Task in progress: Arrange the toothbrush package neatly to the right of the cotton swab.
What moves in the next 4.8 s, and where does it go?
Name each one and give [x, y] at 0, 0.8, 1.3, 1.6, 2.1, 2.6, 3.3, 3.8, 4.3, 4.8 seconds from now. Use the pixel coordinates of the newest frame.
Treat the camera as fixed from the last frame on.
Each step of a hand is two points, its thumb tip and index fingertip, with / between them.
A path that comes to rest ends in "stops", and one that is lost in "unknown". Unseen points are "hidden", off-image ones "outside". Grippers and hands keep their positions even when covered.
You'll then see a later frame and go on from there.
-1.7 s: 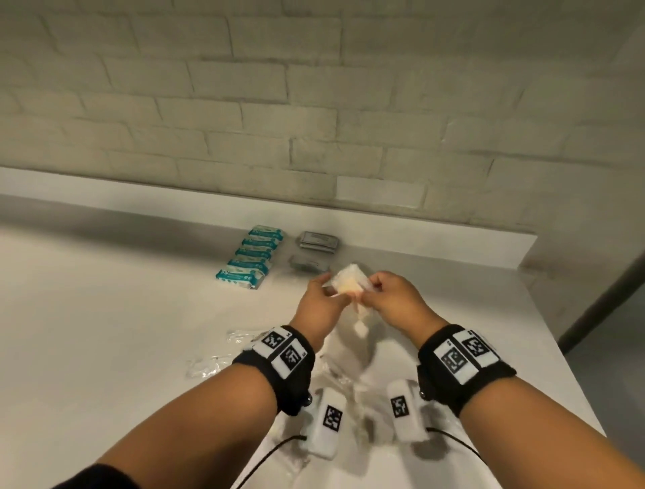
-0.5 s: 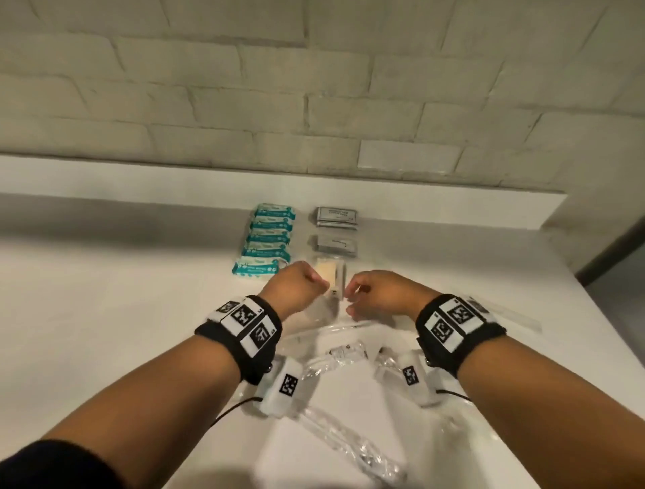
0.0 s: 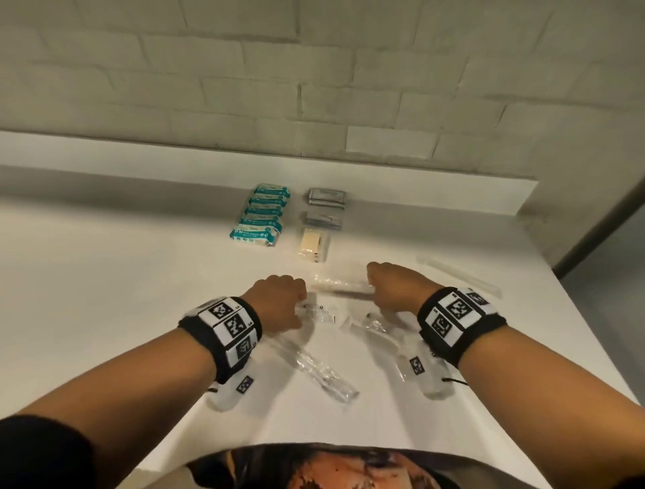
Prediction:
wrapped white toothbrush: [314, 369] [365, 348] [443, 343] [440, 339] [383, 273] [393, 263] [390, 244] [385, 238] [381, 238] [371, 212]
wrapped white toothbrush: [328, 316] [422, 352] [457, 364] [459, 350] [398, 261] [402, 241] [412, 245] [404, 238] [399, 247] [382, 213]
wrapped white toothbrush: [343, 286] [441, 215] [422, 238] stops
wrapped white toothbrush: [385, 338] [385, 338] [385, 338] [484, 363] [428, 259] [430, 274] [453, 240] stops
left hand: [302, 320]/[303, 299] [359, 369]/[343, 356] [427, 351]/[417, 343] [424, 357]/[416, 343] [403, 292]/[380, 276] [414, 261]/[402, 252] [404, 290]/[390, 270] [378, 273]/[376, 253] [392, 295]/[387, 264] [383, 253]/[374, 235]
right hand: [379, 290]/[373, 285] [477, 273]/[475, 275] [518, 365]/[534, 342] [532, 375]/[531, 318] [481, 292]/[473, 263] [465, 306]/[462, 306] [404, 281]/[399, 267] [395, 281]/[393, 259] [403, 288]/[396, 268] [385, 238]/[382, 218]

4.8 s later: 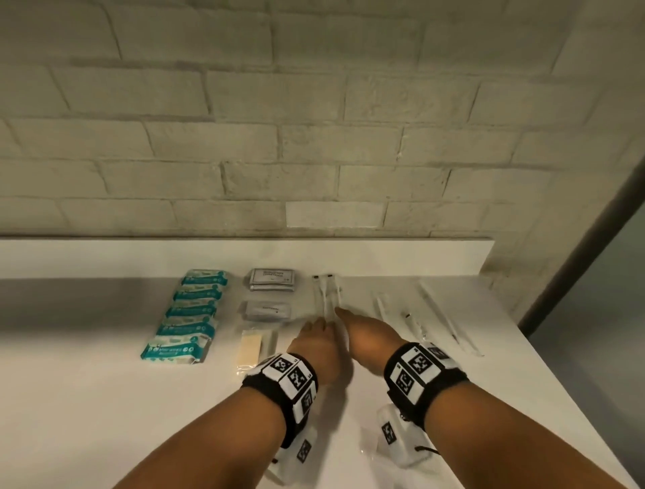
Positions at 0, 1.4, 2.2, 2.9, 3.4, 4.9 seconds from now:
wrapped white toothbrush: [383, 309] [363, 312] [346, 292] stops
wrapped white toothbrush: [415, 327] [415, 327] [415, 327] [415, 327] [380, 322] [363, 304]
wrapped white toothbrush: [450, 318] [450, 318] [450, 318] [450, 318] [450, 318] [406, 317]
left hand: [339, 357]/[329, 326] [357, 353]/[349, 316] [357, 352]/[347, 312] [370, 347]/[371, 318] [369, 352]/[369, 322] [365, 351]/[372, 319]
right hand: [341, 333]/[336, 304] [363, 341]/[372, 330] [358, 322]/[351, 307] [411, 323]/[404, 293] [390, 346]/[393, 330] [413, 308]/[406, 299]

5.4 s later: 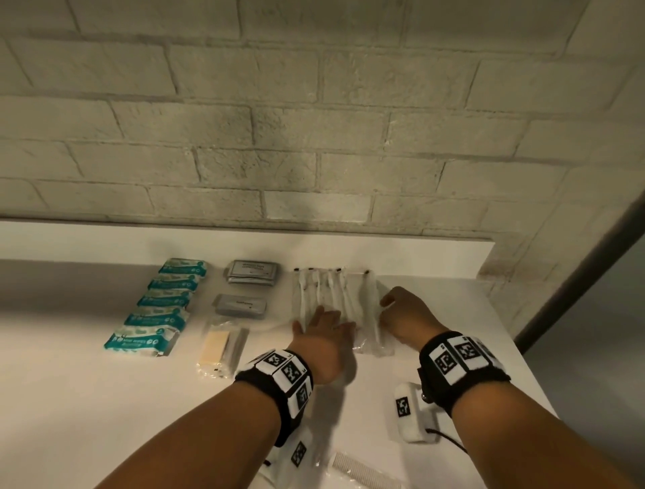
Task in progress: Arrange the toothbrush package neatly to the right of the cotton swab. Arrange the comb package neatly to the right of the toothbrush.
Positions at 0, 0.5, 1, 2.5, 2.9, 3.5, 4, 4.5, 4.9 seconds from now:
wrapped white toothbrush: [371, 311] [369, 314] [354, 308] [354, 299] stops
wrapped white comb: hidden hidden hidden [351, 466] [330, 482] outside outside [390, 385] [413, 357]
wrapped white comb: [363, 472] [363, 472] [363, 472] [363, 472] [363, 472] outside outside [388, 405] [420, 380]
wrapped white comb: hidden hidden hidden outside outside [390, 485] outside [473, 458] [466, 483]
left hand: [338, 353]/[352, 320] [344, 346]/[353, 307] [352, 361]/[334, 296] outside/[313, 445] outside/[287, 479] outside outside [414, 437]/[382, 413] [438, 399]/[397, 381]
right hand: [392, 315]/[387, 307] [379, 311]/[371, 304] [357, 348]/[351, 301] outside outside outside outside [451, 447]/[472, 429] [458, 386]/[460, 397]

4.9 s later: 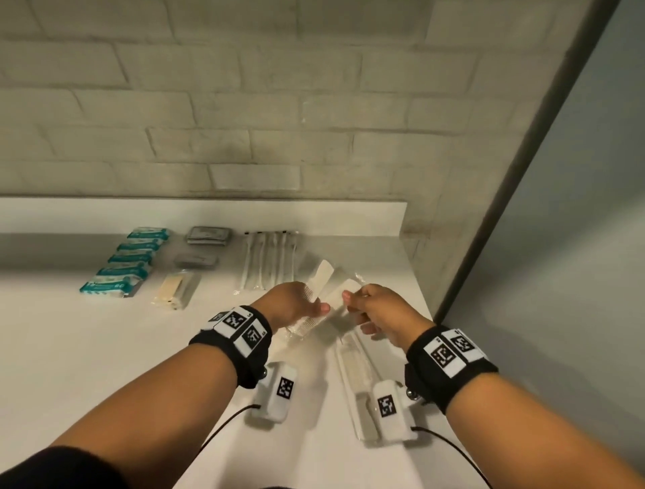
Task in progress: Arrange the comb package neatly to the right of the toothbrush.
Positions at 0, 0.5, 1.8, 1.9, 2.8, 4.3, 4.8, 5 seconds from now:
wrapped white comb: [319, 281] [332, 258] [321, 263] [321, 262] [323, 254] stops
wrapped white comb: [333, 305] [371, 264] [335, 273] [335, 272] [339, 258] stops
wrapped white comb: [365, 373] [365, 373] [365, 373] [365, 373] [362, 343] [363, 264] [357, 268] [357, 263]
left hand: [331, 307]/[310, 302] [324, 276]/[320, 273] [318, 290]/[316, 285] [316, 289]/[316, 283] [317, 285]/[318, 277] [334, 286]/[343, 281] [334, 281]/[338, 283] [334, 281]/[337, 284]
right hand: [343, 294]/[348, 305] [388, 258]/[379, 243] [346, 283]/[339, 266] [347, 282]/[338, 266] [353, 335]/[356, 312] [375, 275]/[367, 269] [358, 291]/[357, 263] [336, 323]/[347, 313]

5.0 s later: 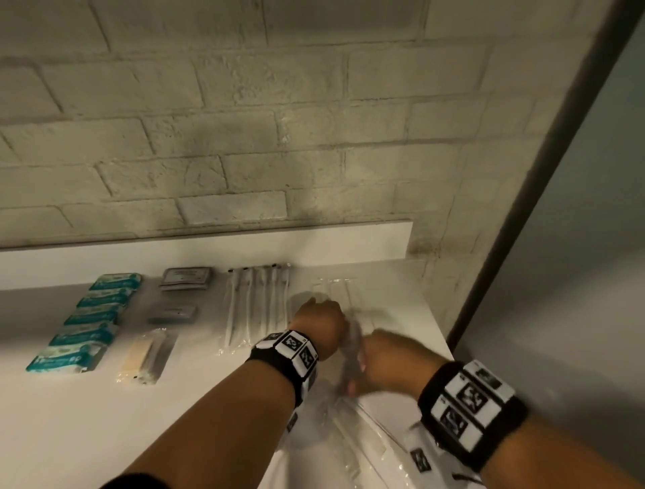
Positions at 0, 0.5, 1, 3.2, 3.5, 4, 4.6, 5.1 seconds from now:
wrapped white comb: [381, 444] [393, 456] [406, 407] [391, 301] stops
wrapped white comb: [345, 444] [345, 444] [345, 444] [458, 391] [437, 334] [419, 302] [411, 294] [410, 290]
left hand: [335, 328]/[340, 328] [338, 330]/[342, 326] [339, 331]/[341, 331] [353, 330]/[365, 319] [359, 325]/[370, 321] [377, 310]/[380, 297] [390, 323]/[385, 305] [376, 324]/[369, 312]
right hand: [343, 391]/[355, 371] [360, 409]/[362, 391] [396, 399]/[412, 381] [436, 370]/[439, 372] [414, 317]/[420, 316] [420, 294]/[413, 290] [413, 324]/[408, 302] [409, 332]/[387, 308]

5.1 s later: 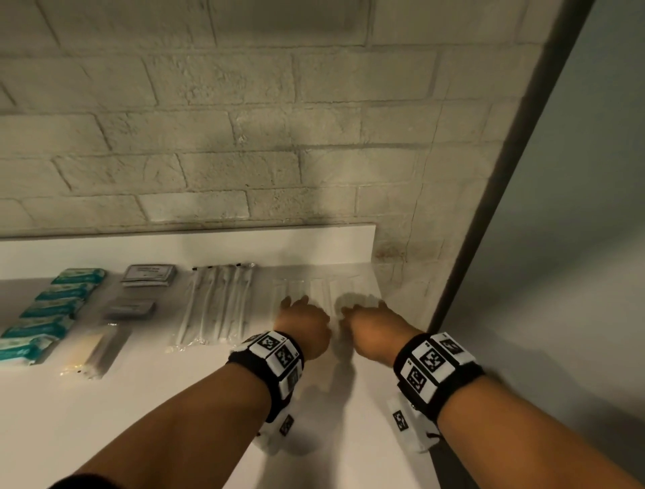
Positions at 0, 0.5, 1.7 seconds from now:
wrapped white comb: [280, 297] [267, 296] [267, 295]
wrapped white comb: [319, 293] [318, 295] [312, 306]
left hand: [328, 326]/[326, 314] [271, 334]/[275, 312] [282, 344]/[297, 309]
right hand: [360, 335]/[343, 311] [311, 347]/[294, 325] [349, 336]/[339, 314]

